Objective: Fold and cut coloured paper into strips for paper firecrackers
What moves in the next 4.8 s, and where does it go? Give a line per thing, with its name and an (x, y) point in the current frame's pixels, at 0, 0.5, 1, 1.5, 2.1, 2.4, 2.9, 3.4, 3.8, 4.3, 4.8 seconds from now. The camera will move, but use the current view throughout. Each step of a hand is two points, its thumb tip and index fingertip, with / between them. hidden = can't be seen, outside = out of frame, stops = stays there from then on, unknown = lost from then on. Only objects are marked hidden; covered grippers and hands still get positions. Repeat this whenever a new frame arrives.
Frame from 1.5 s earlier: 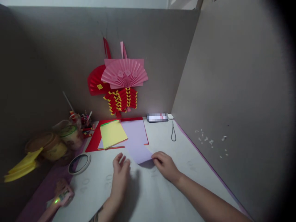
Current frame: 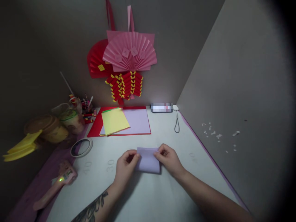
small lavender paper sheet: (148, 160) (147, 162) (147, 161) (146, 160) (147, 160) (147, 161) (153, 184) (147, 167) (145, 167) (147, 181) (145, 170)
left hand: (139, 154)/(139, 154) (139, 153)/(136, 152) (139, 154)/(137, 152) (138, 152)/(136, 152) (138, 153)/(136, 152) (138, 153)/(136, 153) (148, 167)/(146, 168) (137, 155)/(136, 158) (137, 153)/(136, 156) (140, 160)/(139, 163) (138, 158)/(138, 162)
right hand: (154, 153)/(160, 155) (154, 154)/(160, 156) (154, 153)/(159, 154) (155, 150)/(157, 155) (155, 150)/(158, 155) (155, 150)/(158, 155) (149, 166)/(150, 167) (154, 156)/(158, 158) (154, 157)/(158, 159) (143, 160)/(142, 163) (143, 153)/(143, 155)

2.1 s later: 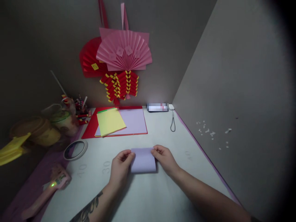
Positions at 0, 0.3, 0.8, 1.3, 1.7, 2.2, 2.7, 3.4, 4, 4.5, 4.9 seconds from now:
small lavender paper sheet: (143, 160) (143, 161) (149, 184) (143, 167) (141, 167) (143, 182) (141, 170) (142, 158) (139, 159) (140, 178) (138, 177)
left hand: (134, 153)/(132, 152) (134, 153)/(132, 153) (144, 167)/(142, 168) (133, 156)/(132, 159) (133, 154)/(132, 156) (136, 161)/(135, 164) (135, 158)/(134, 163) (128, 155)/(128, 159) (129, 151)/(128, 154) (135, 163)/(135, 166) (135, 160)/(134, 164)
right hand: (151, 150)/(154, 155) (151, 150)/(154, 155) (145, 166)/(147, 167) (150, 156)/(155, 158) (151, 157)/(154, 159) (139, 161)/(138, 163) (139, 153)/(139, 155) (145, 144)/(146, 146) (142, 146)/(144, 147) (140, 164)/(137, 166) (140, 162)/(137, 165)

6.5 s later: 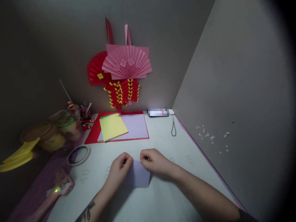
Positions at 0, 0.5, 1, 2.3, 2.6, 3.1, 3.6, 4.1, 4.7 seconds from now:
small lavender paper sheet: (139, 174) (140, 174) (146, 169) (138, 161) (133, 157) (142, 175) (133, 165) (142, 178) (141, 170)
left hand: (134, 158)/(131, 165) (135, 157)/(133, 163) (130, 154)/(129, 160) (133, 156)/(130, 158) (128, 152)/(126, 153) (140, 164)/(138, 169) (124, 153)/(124, 161) (138, 166)/(138, 172) (130, 157)/(130, 165)
right hand: (145, 162)/(144, 165) (141, 162)/(139, 160) (146, 159)/(144, 162) (141, 155)/(143, 146) (150, 140)/(151, 140) (141, 162)/(139, 165) (149, 147)/(149, 151) (143, 165)/(141, 170) (142, 159)/(142, 157)

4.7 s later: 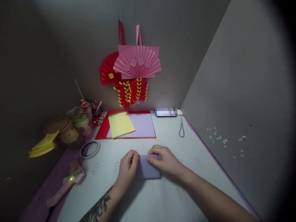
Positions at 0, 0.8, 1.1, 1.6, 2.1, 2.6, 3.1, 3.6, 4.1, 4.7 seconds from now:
small lavender paper sheet: (148, 166) (145, 141) (138, 160) (139, 156) stops
yellow utility knife: hidden hidden hidden hidden hidden hidden hidden (78, 98) (145, 152) (153, 150)
left hand: (138, 153)/(138, 161) (128, 148)/(128, 148) (130, 151)/(132, 146) (136, 164)/(139, 150) (137, 164)/(139, 150) (148, 166)/(143, 149) unknown
right hand: (149, 156)/(149, 154) (158, 145)/(155, 145) (145, 170)/(138, 160) (151, 181)/(148, 157) (163, 156)/(159, 145) (117, 127)/(115, 129) (81, 100)/(83, 100) (76, 92)/(80, 94) (146, 141)/(149, 144) (149, 156)/(148, 151)

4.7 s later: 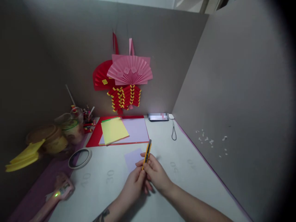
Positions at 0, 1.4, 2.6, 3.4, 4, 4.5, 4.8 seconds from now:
yellow utility knife: (147, 154) (155, 151) (154, 158) (155, 155) (153, 156) (155, 156) (153, 158)
left hand: (149, 167)/(150, 176) (135, 164)/(137, 152) stops
right hand: (144, 161)/(142, 156) (161, 154)/(155, 150) (158, 157)/(152, 155) (160, 153)/(155, 152) (159, 154)/(153, 153) (158, 154)/(153, 153) (157, 156)/(151, 154)

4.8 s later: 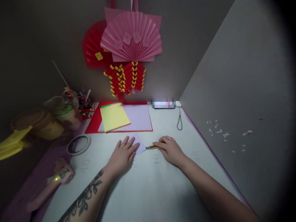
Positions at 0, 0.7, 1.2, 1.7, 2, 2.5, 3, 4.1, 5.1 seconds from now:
yellow utility knife: (154, 147) (155, 148) (155, 150) (155, 148) (154, 147) (154, 148) (154, 148) (153, 150) (151, 154)
right hand: (159, 146)/(153, 144) (159, 148)/(153, 146) (160, 149)/(152, 147) (160, 148)/(153, 146) (159, 147)/(153, 145) (159, 147)/(152, 145) (159, 148)/(153, 146) (157, 149)/(149, 148) (157, 153)/(149, 152)

